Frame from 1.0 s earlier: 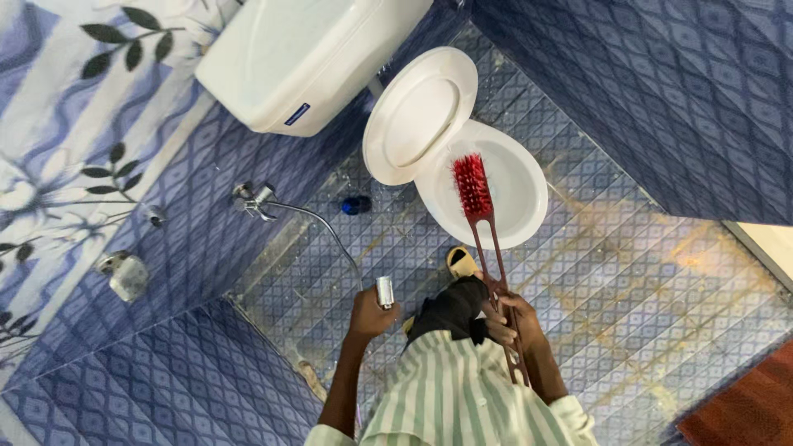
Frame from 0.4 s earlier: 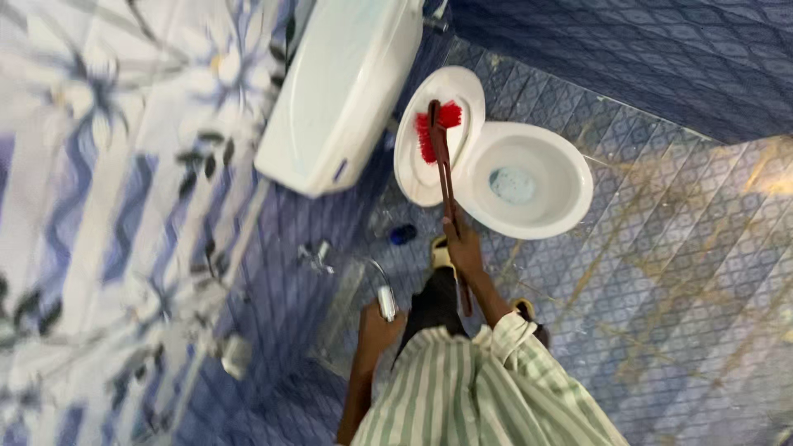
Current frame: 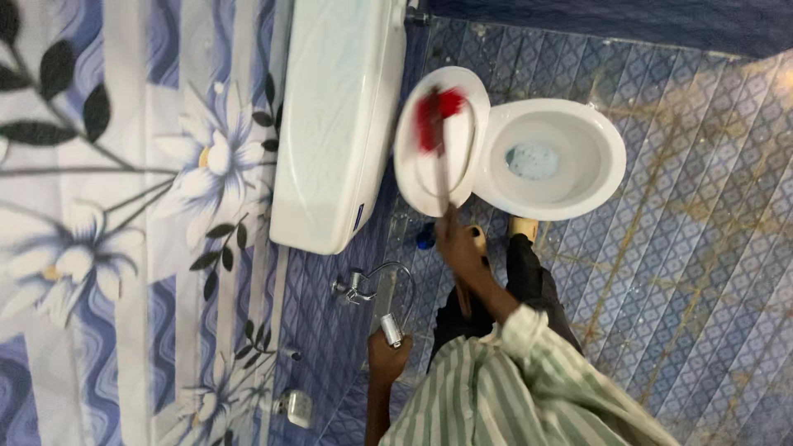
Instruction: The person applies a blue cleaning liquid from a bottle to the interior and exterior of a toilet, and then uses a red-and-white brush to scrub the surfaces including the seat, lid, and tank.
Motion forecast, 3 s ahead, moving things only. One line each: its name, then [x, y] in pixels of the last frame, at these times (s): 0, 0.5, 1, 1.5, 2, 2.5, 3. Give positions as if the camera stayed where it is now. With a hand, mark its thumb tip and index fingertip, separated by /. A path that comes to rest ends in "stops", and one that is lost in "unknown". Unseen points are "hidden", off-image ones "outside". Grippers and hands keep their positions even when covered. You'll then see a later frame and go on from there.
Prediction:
red toilet brush with long handle: [442, 167] [404, 167] [458, 150] [483, 166] [485, 183] [469, 233] [457, 240]
chrome handheld bidet sprayer: [390, 331] [396, 334] [386, 350] [386, 343] [403, 330] [410, 319] [408, 326]
left hand: [408, 331]/[399, 335] [411, 343]/[401, 348] [404, 358]/[395, 366] [408, 348]/[399, 351] [423, 336]/[416, 339] [425, 327]/[419, 329] [424, 334]/[416, 335]
right hand: [440, 224]/[452, 202] [425, 241]/[430, 222] [444, 206]/[448, 199] [458, 205]/[463, 209] [467, 224]/[468, 229] [453, 269]/[454, 277] [433, 283]/[435, 295]

